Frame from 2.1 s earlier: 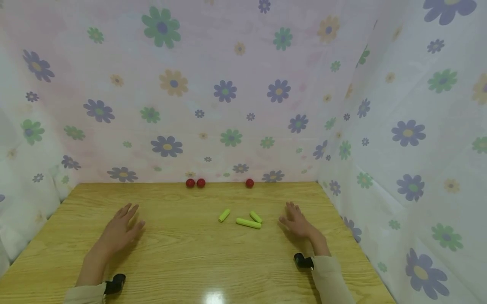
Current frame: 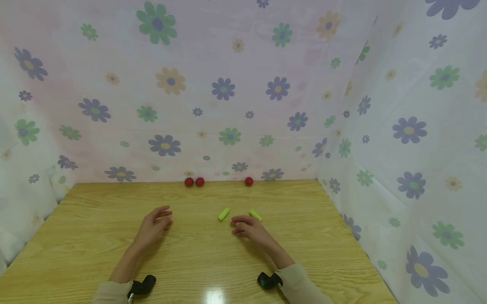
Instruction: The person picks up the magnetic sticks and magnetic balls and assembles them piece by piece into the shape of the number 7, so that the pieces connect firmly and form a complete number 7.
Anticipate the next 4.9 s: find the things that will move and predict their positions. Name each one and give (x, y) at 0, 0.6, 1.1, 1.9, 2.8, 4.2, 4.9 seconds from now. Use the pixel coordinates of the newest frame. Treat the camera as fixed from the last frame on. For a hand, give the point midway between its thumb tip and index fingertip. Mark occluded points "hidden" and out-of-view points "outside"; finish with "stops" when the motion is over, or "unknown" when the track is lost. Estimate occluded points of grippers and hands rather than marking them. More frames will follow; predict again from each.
red magnetic ball: (189, 182) (189, 182) (189, 182) (189, 182) (190, 182) (186, 194) (192, 198)
left hand: (173, 213) (176, 209) (178, 204) (179, 190) (191, 180) (189, 192) (196, 197)
right hand: (238, 223) (236, 217) (233, 213) (226, 209) (224, 214) (229, 208) (228, 207)

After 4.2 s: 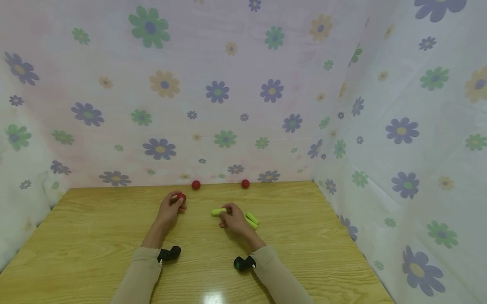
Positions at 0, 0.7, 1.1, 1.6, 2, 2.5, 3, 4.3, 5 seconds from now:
red magnetic ball: (182, 198) (187, 201) (191, 202) (192, 202) (192, 202) (194, 202) (197, 201) stops
short green magnetic stick: (218, 212) (218, 211) (217, 211) (215, 207) (213, 205) stops
left hand: (185, 195) (191, 200) (195, 201) (196, 201) (196, 201) (198, 202) (199, 199) (202, 202) (202, 203)
right hand: (225, 211) (224, 210) (223, 209) (220, 206) (219, 204) stops

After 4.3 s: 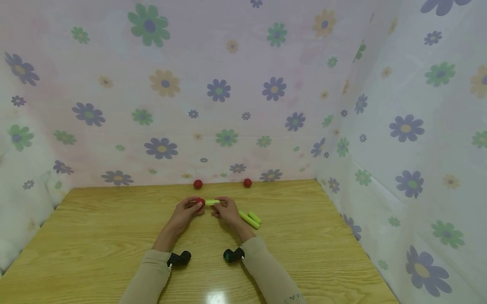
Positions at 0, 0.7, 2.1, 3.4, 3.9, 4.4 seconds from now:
right hand: (219, 203) (221, 202) (226, 205) (248, 195) (258, 189) (259, 189)

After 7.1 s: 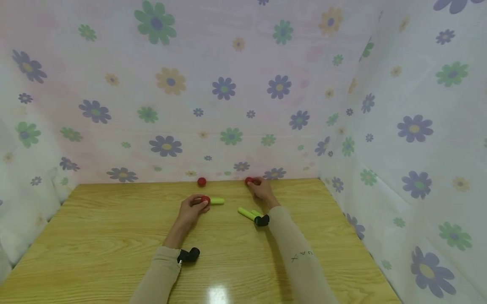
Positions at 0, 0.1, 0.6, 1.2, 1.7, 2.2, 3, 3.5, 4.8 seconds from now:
red magnetic ball: (250, 182) (250, 181) (254, 182) (253, 184) (256, 187) (247, 186) (230, 196) stops
right hand: (254, 182) (255, 181) (259, 182) (257, 184) (260, 185) (250, 185) (233, 194) (233, 198) (232, 198)

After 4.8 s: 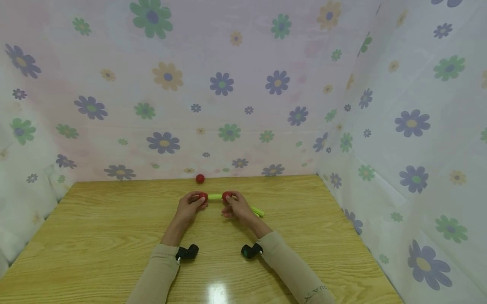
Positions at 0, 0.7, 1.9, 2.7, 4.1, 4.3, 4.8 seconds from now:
long green magnetic stick: (249, 212) (249, 212) (249, 212) (249, 212) (244, 220) stops
right hand: (231, 195) (232, 197) (246, 190) (252, 202) (246, 210) (245, 211) (248, 216)

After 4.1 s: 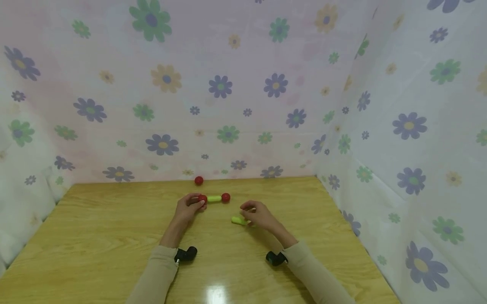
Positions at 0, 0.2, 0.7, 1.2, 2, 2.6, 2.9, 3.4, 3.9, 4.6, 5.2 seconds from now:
long green magnetic stick: (243, 222) (242, 222) (243, 223) (242, 227) (239, 228) (237, 227) (237, 226) (233, 223) (224, 217) stops
right hand: (245, 211) (244, 212) (247, 217) (244, 223) (240, 226) (240, 223) (240, 222) (237, 219) (229, 213) stops

